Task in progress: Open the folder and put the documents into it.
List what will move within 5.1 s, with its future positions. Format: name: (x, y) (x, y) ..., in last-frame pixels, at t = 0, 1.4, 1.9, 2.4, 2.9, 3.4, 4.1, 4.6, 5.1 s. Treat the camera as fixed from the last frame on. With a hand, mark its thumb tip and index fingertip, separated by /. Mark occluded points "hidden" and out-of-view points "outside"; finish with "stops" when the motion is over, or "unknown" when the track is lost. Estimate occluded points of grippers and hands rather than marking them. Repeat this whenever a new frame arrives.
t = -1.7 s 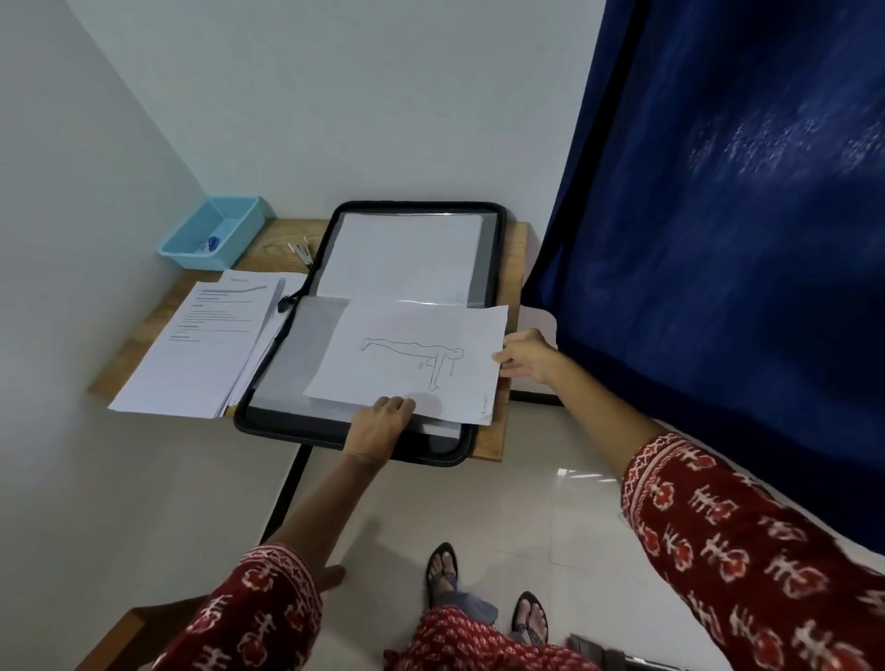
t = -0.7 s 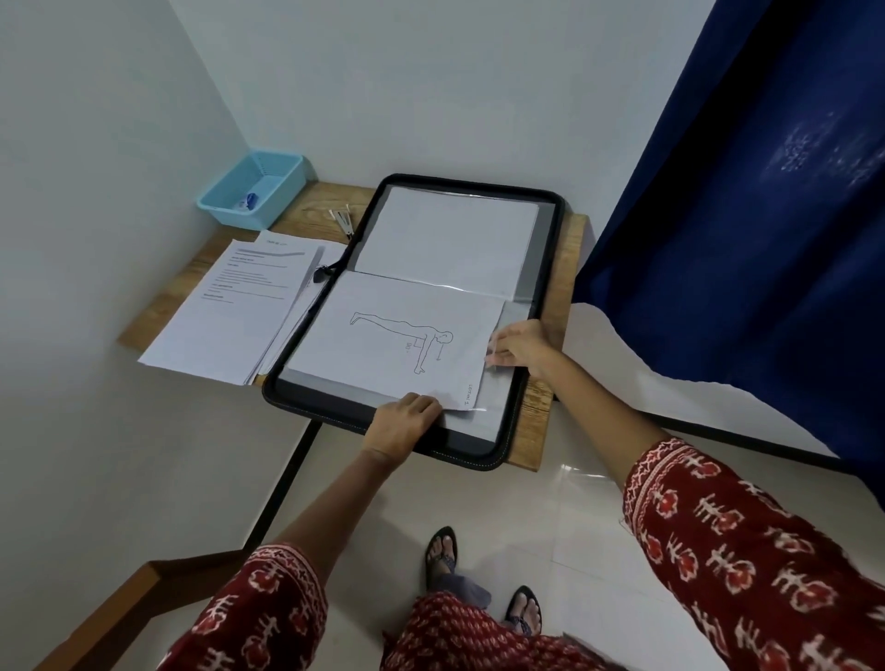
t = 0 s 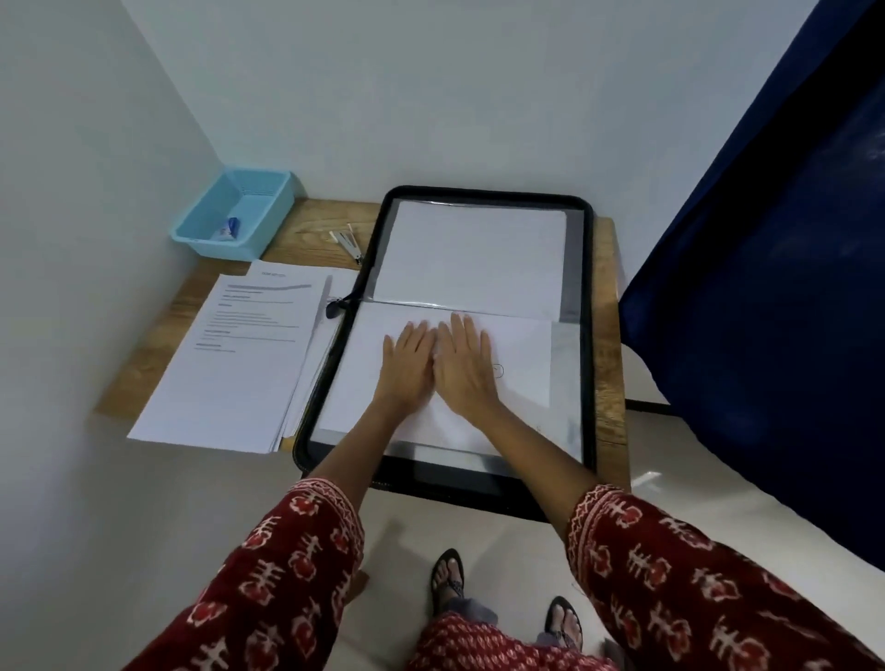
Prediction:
paper with figure drawing: (440, 376) (444, 384) (449, 384) (452, 381) (432, 340) (468, 243) (477, 253) stops
printed form papers with ruled headings: (228, 362) (228, 362) (228, 362) (228, 362) (228, 362) (228, 362) (228, 362) (238, 362) (225, 308)
clear plastic folder sleeve: (451, 380) (451, 380) (452, 382) (454, 379) (452, 346) (481, 247) (486, 254) stops
left hand: (431, 352)/(430, 328) (434, 449)/(416, 388) (450, 445)/(436, 394) (455, 440)/(449, 407) (451, 356)/(455, 353) (447, 310)/(446, 272) (260, 343)/(247, 328) (148, 408)/(110, 427) (108, 377)/(50, 361)
right hand: (441, 350)/(446, 322) (487, 454)/(490, 420) (503, 462)/(492, 417) (500, 461)/(497, 419) (508, 351)/(510, 342) (544, 212)/(524, 185) (330, 272)/(332, 262) (281, 307)/(298, 279) (302, 262)/(299, 246)

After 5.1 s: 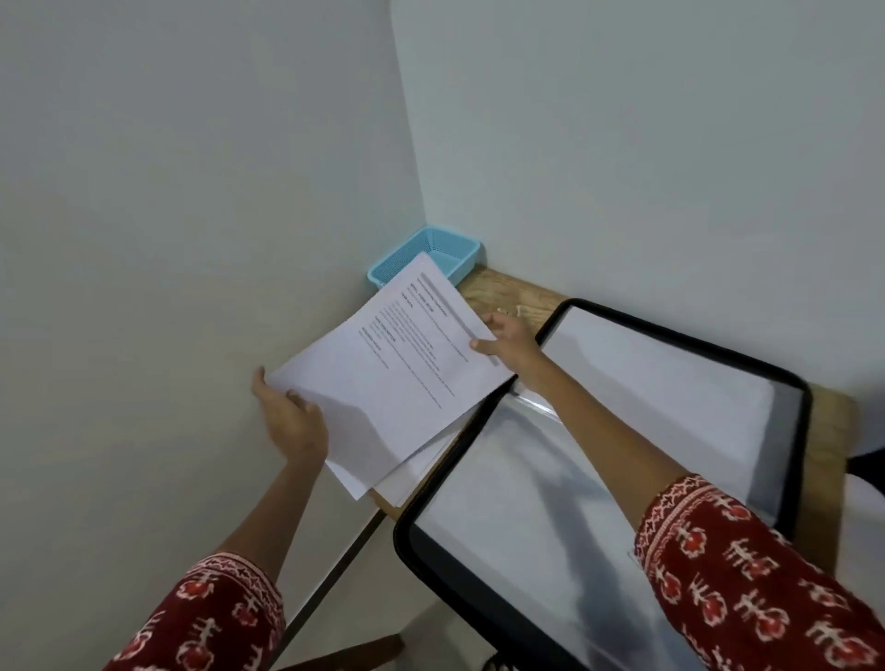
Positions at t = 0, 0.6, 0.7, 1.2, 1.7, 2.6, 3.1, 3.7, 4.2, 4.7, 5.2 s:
printed form papers with ruled headings: (391, 371) (643, 501) (638, 504) (677, 515) outside outside outside outside outside outside outside
clear plastic folder sleeve: (553, 533) (553, 533) (553, 533) (553, 533) (553, 533) (560, 513) (560, 512) (561, 514) (562, 512) (565, 518) (567, 517)
left hand: (284, 398)/(252, 370) (498, 434)/(436, 400) (520, 485)/(472, 452) (565, 488)/(533, 455) outside/(705, 593) (745, 586)/(743, 566) (748, 670)/(722, 648) (725, 631)/(718, 656) outside/(726, 650) outside outside
right hand: (470, 344)/(472, 326) (729, 490)/(731, 455) (733, 515)/(736, 478) (783, 515)/(779, 480) outside outside outside outside outside outside outside

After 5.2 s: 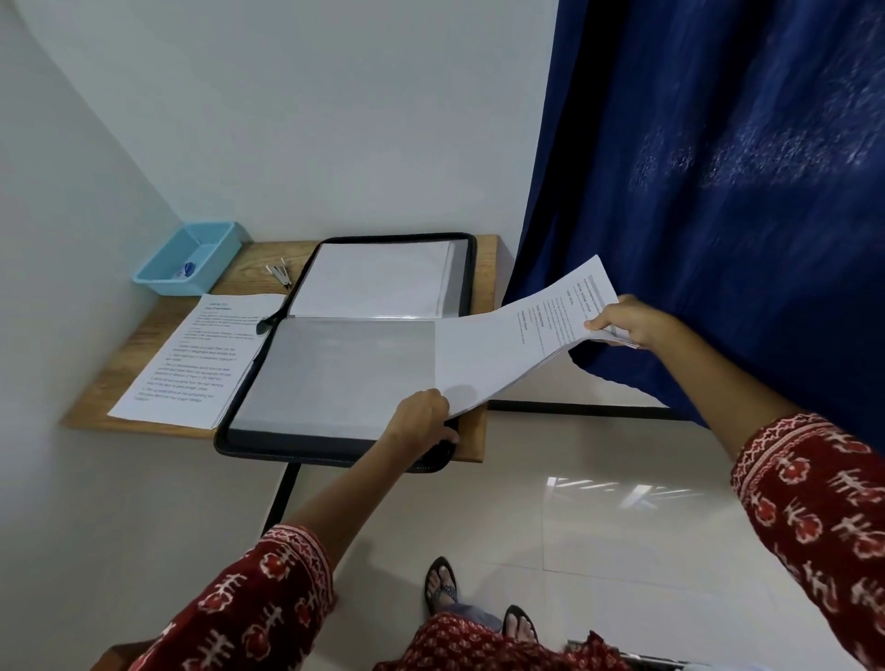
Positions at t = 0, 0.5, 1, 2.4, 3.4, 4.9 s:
printed form papers with ruled headings: (526, 338) (517, 348) (521, 341) (516, 342) (511, 357) (502, 370)
left hand: (456, 428)/(441, 405) (414, 417)/(416, 383) (396, 443)/(410, 422) (396, 468)/(411, 447) (402, 458)/(411, 434) (393, 461)/(408, 442)
right hand: (589, 329)/(583, 311) (584, 341)/(581, 323) (590, 335)/(584, 320) (580, 342)/(576, 327) (461, 408)/(443, 400) (443, 401)/(447, 391)

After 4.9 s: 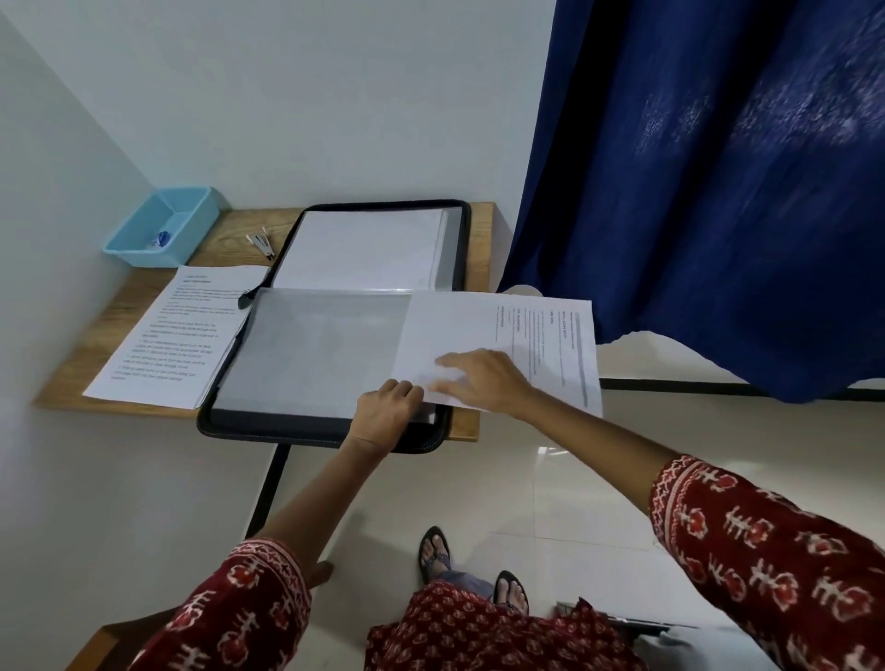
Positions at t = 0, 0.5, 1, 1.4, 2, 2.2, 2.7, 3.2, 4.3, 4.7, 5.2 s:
printed form papers with ruled headings: (498, 347) (468, 355) (469, 355) (463, 353) (391, 347) (365, 344) (326, 347) (328, 347) (327, 350) (327, 347) (327, 327)
clear plastic folder sleeve: (329, 351) (332, 353) (330, 353) (335, 352) (335, 352) (335, 352) (335, 352) (335, 352) (335, 352) (338, 351) (338, 329)
left hand: (385, 441)/(399, 422) (397, 445)/(400, 431) (406, 424)/(404, 415) (421, 405)/(408, 394) (402, 367)/(397, 347) (371, 365)/(357, 334) (382, 368)/(366, 354) (328, 311)/(324, 294) (328, 378)/(327, 356) (368, 398)/(350, 366) (357, 366)/(349, 369)
right hand: (436, 380)/(441, 369) (561, 359)/(574, 375) (542, 396)/(544, 400) (546, 386)/(533, 366) (487, 334)/(479, 332) (455, 330)/(456, 329) (432, 319)/(430, 321) (347, 321)/(360, 296) (381, 415)/(379, 355) (398, 402)/(388, 352) (395, 342)/(398, 338)

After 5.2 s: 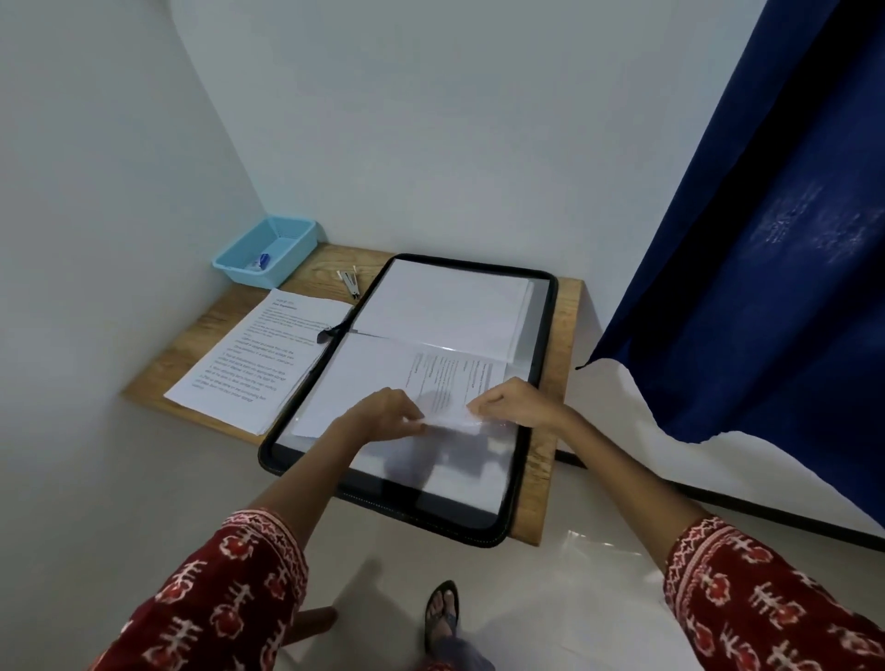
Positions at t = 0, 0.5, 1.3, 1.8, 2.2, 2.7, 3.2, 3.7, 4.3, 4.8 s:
printed form papers with ruled headings: (404, 383) (423, 298) (449, 312) (437, 304) stops
papers with dense printed text: (260, 358) (260, 358) (260, 358) (260, 358) (265, 364) (253, 375) (256, 286) (416, 317) (474, 322) (596, 330)
clear plastic folder sleeve: (412, 386) (432, 299) (459, 317) (443, 305) stops
left hand: (423, 428)/(414, 427) (419, 259)/(440, 238) (402, 328)/(387, 306) (304, 353)/(295, 338) (251, 337)/(229, 325) (233, 352)/(219, 335) (151, 283)/(138, 311) (360, 334)/(354, 321) (417, 355)/(410, 348) (502, 457)/(481, 395)
right hand: (468, 413)/(469, 406) (502, 287)/(507, 278) (468, 316)/(486, 297) (377, 327)/(368, 312) (304, 310)/(314, 295) (279, 315)/(286, 305) (297, 255)/(293, 239) (486, 318)/(487, 301) (545, 324)/(546, 315) (656, 365)/(657, 351)

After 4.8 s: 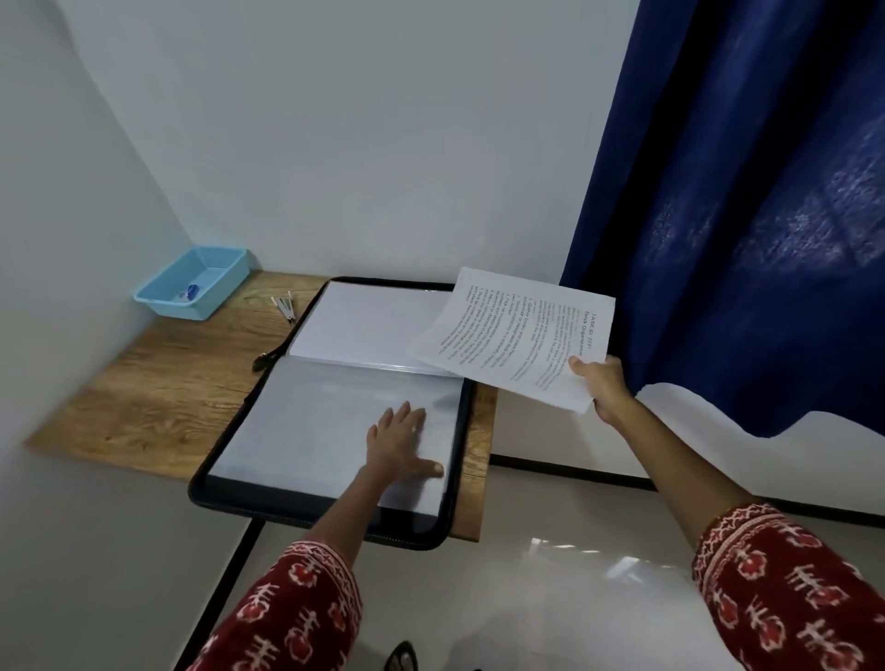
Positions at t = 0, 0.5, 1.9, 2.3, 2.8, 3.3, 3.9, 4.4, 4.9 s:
papers with dense printed text: (519, 336) (547, 341) (570, 380) (563, 404) (547, 401) (534, 384) (525, 400) (534, 410) (519, 409)
left hand: (442, 464)/(420, 408) (422, 410)/(414, 419) (440, 416)/(433, 423) (419, 431)/(420, 431) (416, 422)/(423, 430) (431, 439)/(436, 422) (446, 459)/(435, 450) (430, 448)/(425, 444) (421, 471)/(405, 429)
right hand: (571, 363)/(573, 352) (597, 371)/(598, 359) (628, 400)/(625, 391) (627, 402)/(618, 396) (618, 406)/(598, 400) (603, 386)/(583, 373) (591, 389)/(579, 384) (488, 436)/(489, 419) (487, 434)/(471, 441)

